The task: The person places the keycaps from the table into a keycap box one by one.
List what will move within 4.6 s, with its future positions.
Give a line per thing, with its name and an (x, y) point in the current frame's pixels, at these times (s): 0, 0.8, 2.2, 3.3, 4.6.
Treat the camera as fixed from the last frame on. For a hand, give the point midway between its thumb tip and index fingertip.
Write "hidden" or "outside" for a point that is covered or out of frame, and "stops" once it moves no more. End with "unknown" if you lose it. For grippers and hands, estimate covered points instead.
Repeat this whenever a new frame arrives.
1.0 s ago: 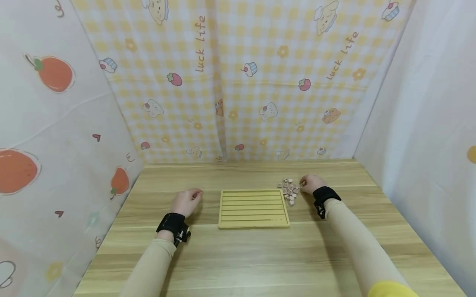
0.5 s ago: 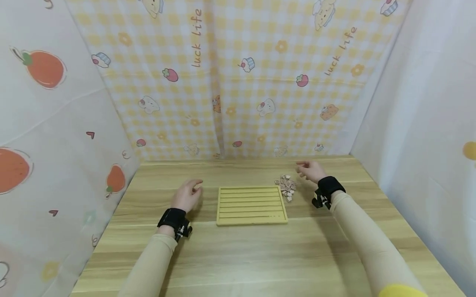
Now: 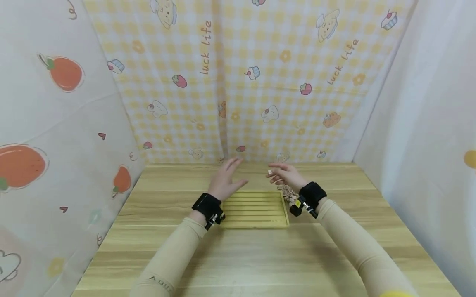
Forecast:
small pale pink keycap: (270, 172) (272, 171) (276, 172) (247, 184) (227, 192)
left hand: (242, 170) (218, 199) (220, 210) stops
right hand: (269, 168) (270, 169) (274, 171) (244, 185) (224, 194)

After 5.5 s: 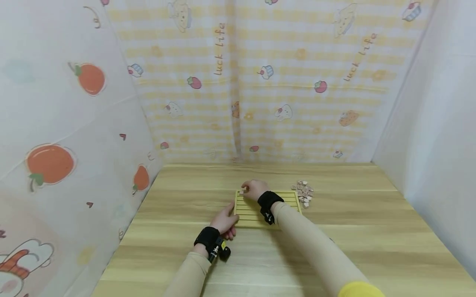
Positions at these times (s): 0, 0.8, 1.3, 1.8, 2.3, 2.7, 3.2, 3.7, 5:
small pale pink keycap: hidden hidden (303, 182) (311, 178) (301, 174) (293, 174) (256, 186) (248, 193) (249, 194)
right hand: (240, 192) (302, 184) (301, 183) (308, 177) (295, 175) (287, 175) (253, 187) (244, 195) (246, 196)

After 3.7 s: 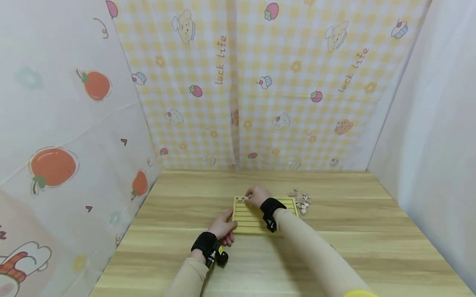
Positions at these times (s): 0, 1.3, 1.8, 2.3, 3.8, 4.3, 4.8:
small pale pink keycap: hidden hidden hidden hidden (285, 190) (272, 186) (257, 196)
right hand: (242, 200) (244, 201) (254, 193) (294, 190) (283, 186) (269, 189) (253, 198)

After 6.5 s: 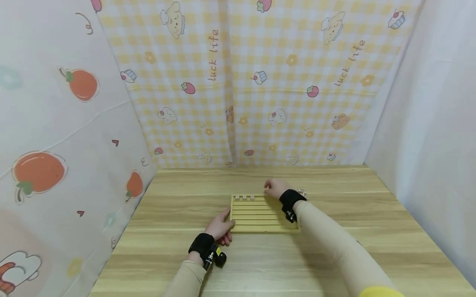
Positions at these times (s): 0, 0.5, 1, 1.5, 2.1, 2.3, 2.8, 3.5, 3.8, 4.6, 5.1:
small pale pink keycap: hidden (302, 191) (302, 190) (297, 176) (286, 182) (285, 183) (276, 188) (276, 187) (276, 181) (262, 197) (261, 198)
right hand: (263, 190) (300, 191) (299, 189) (297, 173) (284, 180) (283, 183) (275, 184) (274, 187) (273, 180) (260, 200) (261, 201)

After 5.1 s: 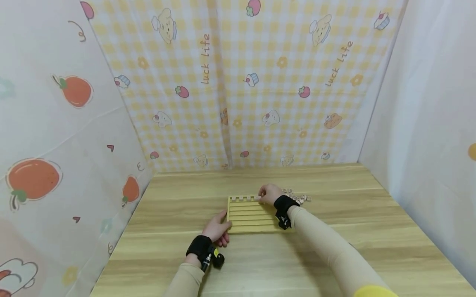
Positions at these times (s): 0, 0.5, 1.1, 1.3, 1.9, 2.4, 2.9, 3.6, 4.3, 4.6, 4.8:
small pale pink keycap: hidden hidden hidden hidden (290, 190) (291, 179) (286, 175) (285, 178) (273, 183) (271, 190) (268, 195)
right hand: (257, 201) (256, 200) (279, 188) (288, 188) (288, 191) (287, 180) (285, 173) (284, 177) (271, 184) (268, 193) (266, 197)

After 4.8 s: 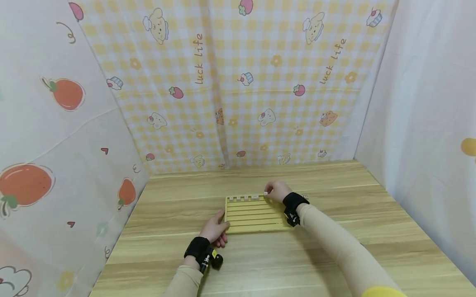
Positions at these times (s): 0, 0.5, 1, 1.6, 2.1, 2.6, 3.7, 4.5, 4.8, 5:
small pale pink keycap: hidden hidden hidden hidden (305, 195) (304, 189) (281, 182) (272, 194) stops
right hand: (263, 196) (262, 199) (262, 199) (281, 189) (305, 199) (301, 188) (279, 184) (270, 196) stops

